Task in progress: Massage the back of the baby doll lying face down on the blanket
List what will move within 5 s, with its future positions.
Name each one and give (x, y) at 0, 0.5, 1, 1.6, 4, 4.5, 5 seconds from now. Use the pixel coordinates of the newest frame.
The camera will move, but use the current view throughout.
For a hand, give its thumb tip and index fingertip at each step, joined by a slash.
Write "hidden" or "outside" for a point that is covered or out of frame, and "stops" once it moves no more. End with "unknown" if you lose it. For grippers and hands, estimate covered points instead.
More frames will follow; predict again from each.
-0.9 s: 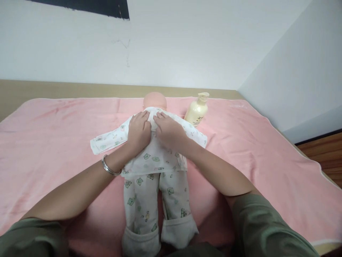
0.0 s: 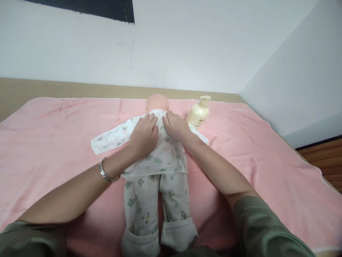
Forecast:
left hand: (156, 125)/(158, 118) (158, 129)/(158, 119) (150, 119)/(154, 116) (151, 121)/(154, 114) (152, 123)/(155, 115) (196, 109)/(196, 110) (188, 84)/(199, 86)
right hand: (164, 115)/(165, 116) (163, 121)/(162, 119) (156, 129)/(154, 121) (156, 130)/(155, 119) (166, 115)/(159, 100) (219, 78)/(224, 59) (195, 88)/(189, 96)

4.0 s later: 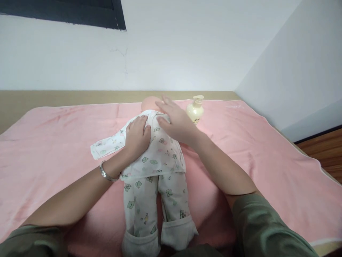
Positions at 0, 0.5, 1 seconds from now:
left hand: (148, 126)/(150, 118) (188, 110)/(189, 111) (180, 86)/(192, 88)
right hand: (160, 117)/(152, 103) (209, 79)/(213, 60) (187, 89)/(183, 97)

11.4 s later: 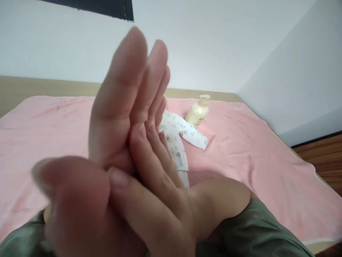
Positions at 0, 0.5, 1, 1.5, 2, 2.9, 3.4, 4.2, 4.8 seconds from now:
baby doll in white patterned pajamas: (172, 151) (172, 151) (160, 159) stops

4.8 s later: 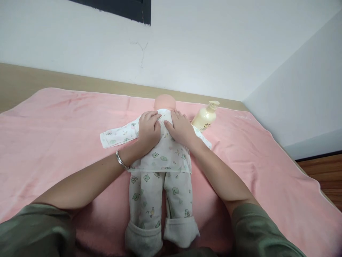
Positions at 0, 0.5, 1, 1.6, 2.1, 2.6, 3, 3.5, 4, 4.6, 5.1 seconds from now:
left hand: (156, 121)/(162, 117) (158, 121)/(161, 115) (157, 120)/(159, 114) (154, 117)/(159, 114) (162, 121)/(162, 118) (164, 128)/(165, 128) (161, 120)/(160, 124) (160, 120)/(158, 125) (161, 123)/(161, 128) stops
right hand: (166, 120)/(170, 112) (162, 125)/(162, 113) (161, 133)/(162, 120) (161, 130)/(160, 117) (167, 124)/(169, 115) (169, 118)/(169, 116) (166, 127)/(161, 124) (165, 127)/(165, 120) (167, 122)/(168, 118) (167, 119)/(170, 113) (167, 122)/(167, 120)

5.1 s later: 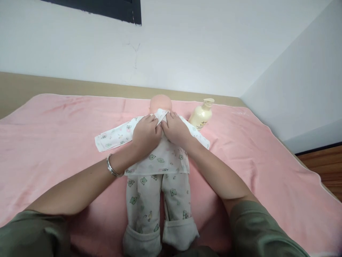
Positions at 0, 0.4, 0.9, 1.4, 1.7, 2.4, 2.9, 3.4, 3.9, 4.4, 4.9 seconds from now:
left hand: (157, 123)/(159, 128) (154, 119)/(157, 117) (155, 120)/(157, 114) (155, 120)/(155, 114) (154, 120)/(156, 114) (153, 120)/(156, 116) (153, 121)/(157, 116) (153, 121)/(157, 116) (152, 121)/(157, 117) (156, 123)/(158, 116) (190, 169)/(188, 176)
right hand: (163, 122)/(163, 120) (158, 126)/(158, 115) (161, 118)/(157, 107) (164, 119)/(159, 107) (162, 121)/(156, 113) (162, 123)/(158, 112) (160, 124)/(156, 115) (160, 123)/(156, 114) (160, 124)/(157, 114) (162, 120)/(160, 112) (167, 118)/(161, 105)

